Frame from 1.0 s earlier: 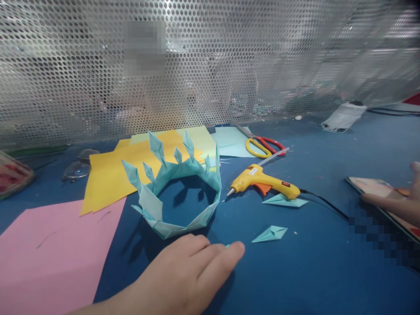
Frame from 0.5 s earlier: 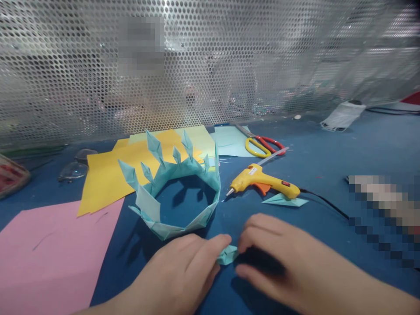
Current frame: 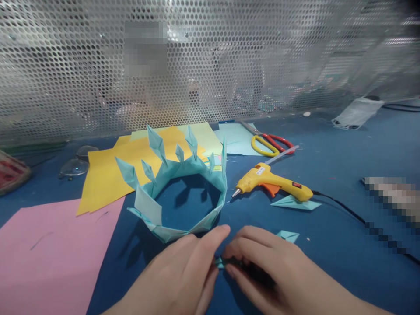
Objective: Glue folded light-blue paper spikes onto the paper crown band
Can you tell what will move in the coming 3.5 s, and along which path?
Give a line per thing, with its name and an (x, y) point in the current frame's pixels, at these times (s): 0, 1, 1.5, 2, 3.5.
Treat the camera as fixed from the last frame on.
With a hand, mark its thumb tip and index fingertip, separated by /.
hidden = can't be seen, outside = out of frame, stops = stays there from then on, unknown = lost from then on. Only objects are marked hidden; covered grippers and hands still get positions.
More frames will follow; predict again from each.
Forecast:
yellow hot glue gun: (269, 180) (269, 180) (269, 180) (269, 180) (280, 166)
folded light-blue paper spike: (220, 262) (223, 259) (229, 259) (236, 258) hidden
right hand: (237, 263)/(224, 271) (240, 268)/(232, 285) unknown

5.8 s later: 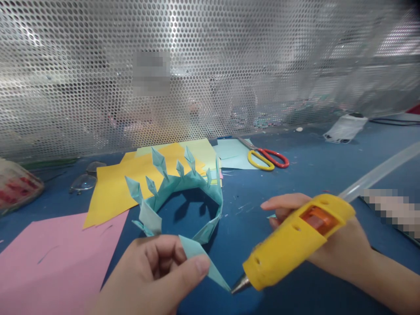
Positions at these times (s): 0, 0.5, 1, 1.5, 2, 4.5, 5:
yellow hot glue gun: (297, 241) (292, 237) (283, 239) (275, 237) (279, 239) (276, 176) (276, 176)
folded light-blue paper spike: hidden (203, 260) (204, 262) (209, 266) (208, 266) hidden hidden
right hand: (273, 219)/(259, 214) (271, 218)/(259, 211) (264, 224)/(254, 217) (264, 230)/(251, 218) (265, 228)/(253, 220) (274, 185)/(289, 187) (273, 185)/(288, 188)

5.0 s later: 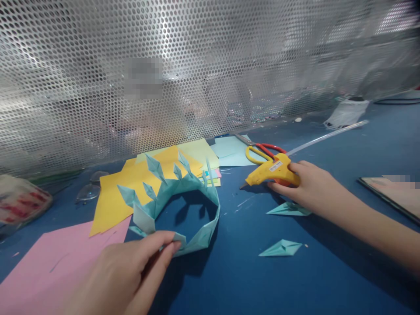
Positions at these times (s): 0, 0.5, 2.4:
light-blue paper crown: (176, 208) hidden (190, 214)

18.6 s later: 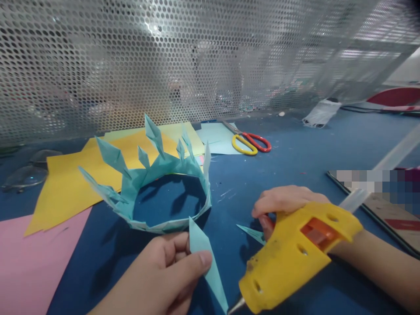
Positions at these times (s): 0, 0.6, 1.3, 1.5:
yellow hot glue gun: (297, 254) (314, 271) (300, 268) (309, 263)
right hand: (255, 226)/(253, 221) (257, 224)/(261, 231) (253, 227)/(254, 229) (254, 225)/(253, 228)

